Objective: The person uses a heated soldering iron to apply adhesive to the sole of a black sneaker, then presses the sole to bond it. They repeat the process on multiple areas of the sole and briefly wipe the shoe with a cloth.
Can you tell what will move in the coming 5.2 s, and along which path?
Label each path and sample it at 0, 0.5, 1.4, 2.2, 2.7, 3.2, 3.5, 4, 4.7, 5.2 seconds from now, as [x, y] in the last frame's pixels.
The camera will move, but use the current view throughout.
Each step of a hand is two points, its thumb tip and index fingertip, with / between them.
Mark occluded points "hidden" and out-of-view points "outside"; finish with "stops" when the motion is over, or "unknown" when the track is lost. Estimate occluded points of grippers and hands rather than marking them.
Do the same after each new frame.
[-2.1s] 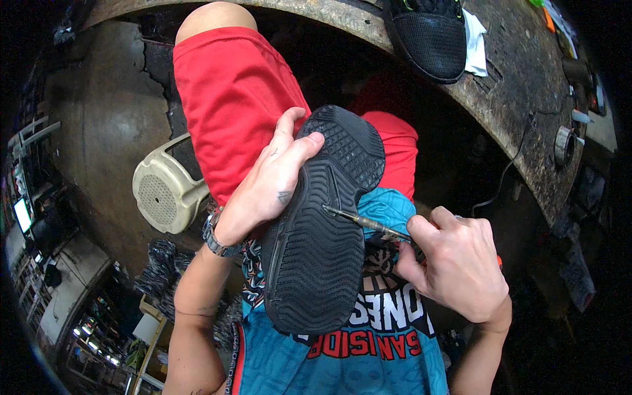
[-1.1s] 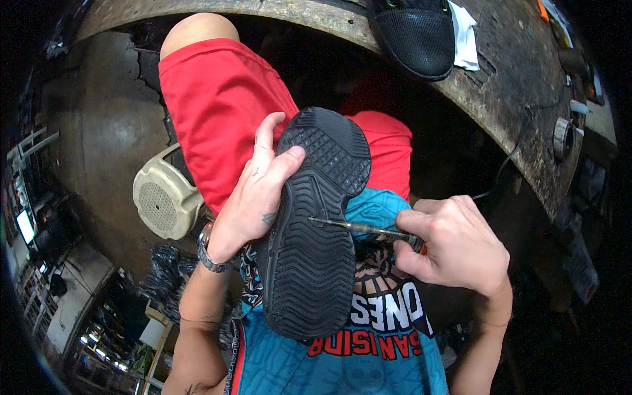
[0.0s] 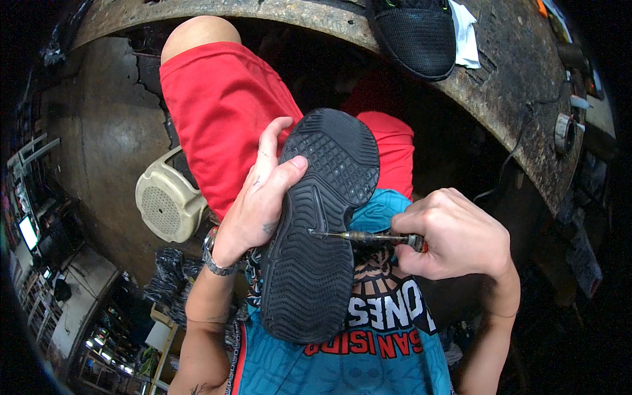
black sneaker: [316, 225] [317, 223] [319, 223] [329, 225] [311, 213] [309, 198] [317, 200] [324, 217] [324, 224] [329, 219]
orange-handled soldering iron: [416, 241] [412, 242] [418, 223] [435, 217] [552, 212] [570, 170] [570, 170] [483, 225] [426, 254] [415, 275]
left hand: [295, 154]/[289, 121] [299, 157]/[292, 123] [304, 151]/[296, 119] [326, 164]/[313, 123] [302, 155]/[312, 116] [299, 145]/[307, 112] [305, 145]/[309, 110] [339, 156]/[341, 120] [336, 159]/[345, 124] [329, 157]/[331, 118]
right hand: [404, 252]/[420, 242] [413, 253]/[433, 243] [431, 241]/[445, 229] [461, 224]/[468, 211] [542, 240]/[544, 174] [578, 169]/[570, 151] [576, 169]/[569, 150] [470, 251]/[471, 210] [407, 285]/[429, 239] [392, 295]/[416, 266]

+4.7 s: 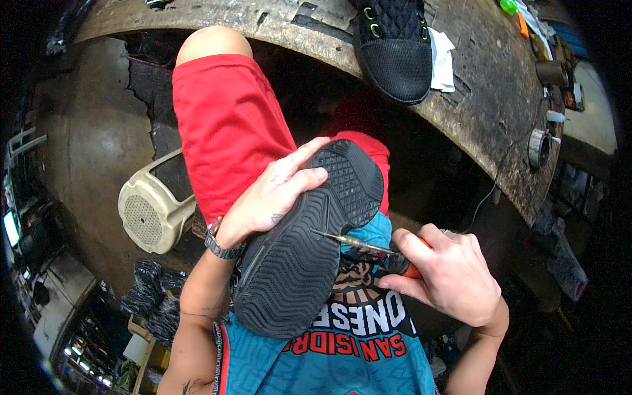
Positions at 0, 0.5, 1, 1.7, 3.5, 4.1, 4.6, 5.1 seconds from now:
orange-handled soldering iron: [403, 261] [393, 280] [399, 275] [397, 281] [396, 277] [375, 285] [388, 285] [388, 280]
left hand: [319, 174]/[328, 143] [312, 172]/[315, 137] [312, 172]/[314, 134] [310, 175]/[314, 137] [306, 171]/[308, 135] [295, 169]/[303, 133] stops
right hand: [386, 289]/[405, 247] [372, 298]/[394, 272] [380, 287]/[406, 278] [377, 294]/[397, 275] [375, 295]/[413, 278] [355, 300]/[380, 273] [370, 303]/[393, 278] [368, 298]/[395, 274]

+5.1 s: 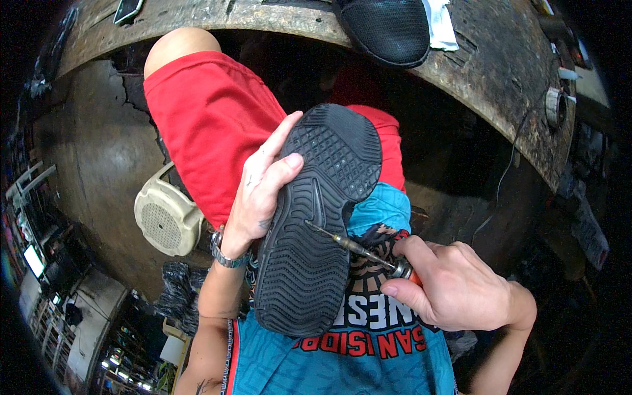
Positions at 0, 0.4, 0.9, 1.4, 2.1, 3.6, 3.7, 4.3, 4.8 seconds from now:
black sneaker: [313, 217] [313, 218] [313, 218] [313, 218] [313, 240] [319, 241] stops
orange-handled soldering iron: [404, 270] [403, 267] [401, 264] [410, 256] [447, 248] [431, 248] stops
left hand: [293, 157]/[299, 116] [292, 158]/[299, 118] [293, 159]/[299, 117] [293, 162]/[302, 117] [324, 204]/[344, 125] [332, 210]/[347, 131] stops
right hand: [382, 292]/[413, 261] [383, 291]/[414, 258] [383, 288]/[404, 252] [390, 286]/[402, 241] [438, 273]/[434, 228] [432, 268]/[423, 237] stops

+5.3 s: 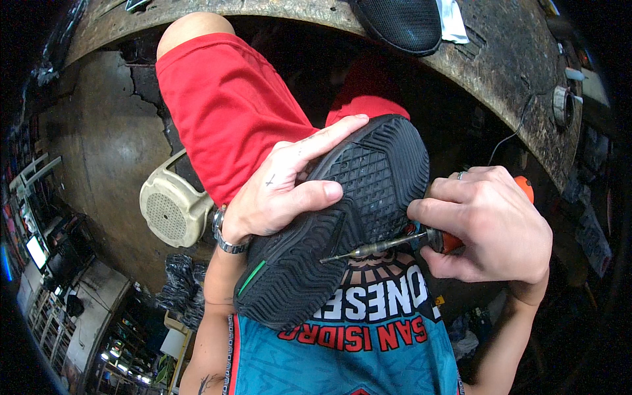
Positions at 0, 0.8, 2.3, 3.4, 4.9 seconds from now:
black sneaker: [329, 224] [329, 221] [352, 215] stops
orange-handled soldering iron: [437, 237] [429, 226] [441, 213] [425, 206] [425, 209]
left hand: [339, 193]/[361, 116] [340, 191]/[359, 116] [335, 213]/[379, 185] stops
right hand: [441, 253]/[429, 219] [433, 243]/[420, 202] [434, 216]/[444, 208] [416, 211]/[427, 202] [415, 217]/[429, 207]

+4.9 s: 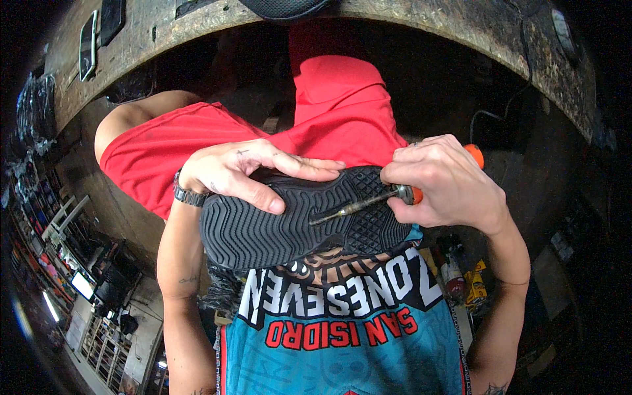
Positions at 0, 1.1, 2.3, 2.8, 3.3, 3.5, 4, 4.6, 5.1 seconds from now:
black sneaker: [306, 219] [305, 221] [317, 200] [328, 210] [324, 211] [311, 216] [302, 223] [299, 238] [300, 245]
orange-handled soldering iron: [408, 193] [408, 195] [409, 194] [423, 191] [437, 186] [438, 187] [421, 210] [411, 197] [403, 199]
left hand: [281, 217]/[335, 180] [281, 218]/[335, 181] [292, 199]/[306, 176] [299, 207]/[300, 198] [299, 226]/[301, 207] [285, 244]/[289, 218] [269, 186]/[261, 181] [285, 210]/[289, 166] [291, 214]/[294, 172]
right hand: [396, 203]/[411, 189] [397, 202]/[410, 190] [404, 204]/[402, 187] [409, 206]/[409, 189] [421, 200]/[422, 181] [421, 200]/[421, 180] [411, 219]/[412, 199] [410, 208]/[412, 194] [411, 205]/[409, 192]

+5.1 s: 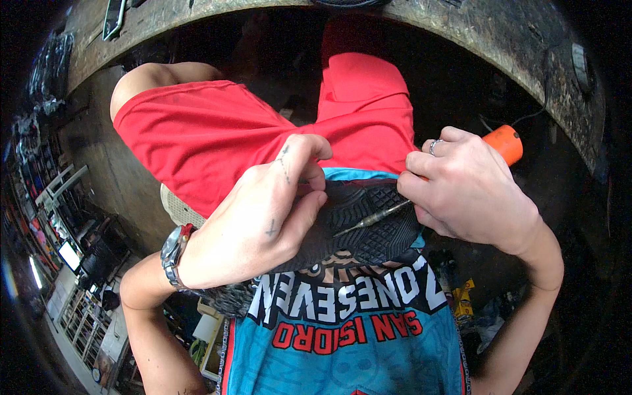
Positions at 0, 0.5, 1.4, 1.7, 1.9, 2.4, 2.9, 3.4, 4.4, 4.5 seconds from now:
black sneaker: [321, 227] [322, 228] [324, 226] [330, 221] [331, 214] [343, 212] [313, 215] [175, 177] [138, 171] [137, 170]
orange-handled soldering iron: [420, 197] [424, 196] [432, 192] [442, 190] [451, 187] [472, 204] [456, 241] [328, 243] [259, 206] [259, 206]
left hand: [314, 195]/[325, 153] [314, 194]/[326, 153] [315, 193]/[325, 156] [325, 217]/[329, 180] [326, 226]/[332, 185] [338, 209]/[342, 168] [340, 202]/[338, 159] [172, 197]/[123, 176] [135, 174]/[90, 176] [135, 174]/[90, 176]
right hand: [426, 204]/[427, 190] [425, 196]/[429, 191] [430, 198]/[437, 193] [441, 192]/[446, 188] [453, 189]/[458, 185] [466, 202]/[471, 191] [424, 252]/[446, 230] [319, 279]/[288, 204] [243, 224]/[228, 175] [243, 224]/[228, 175]

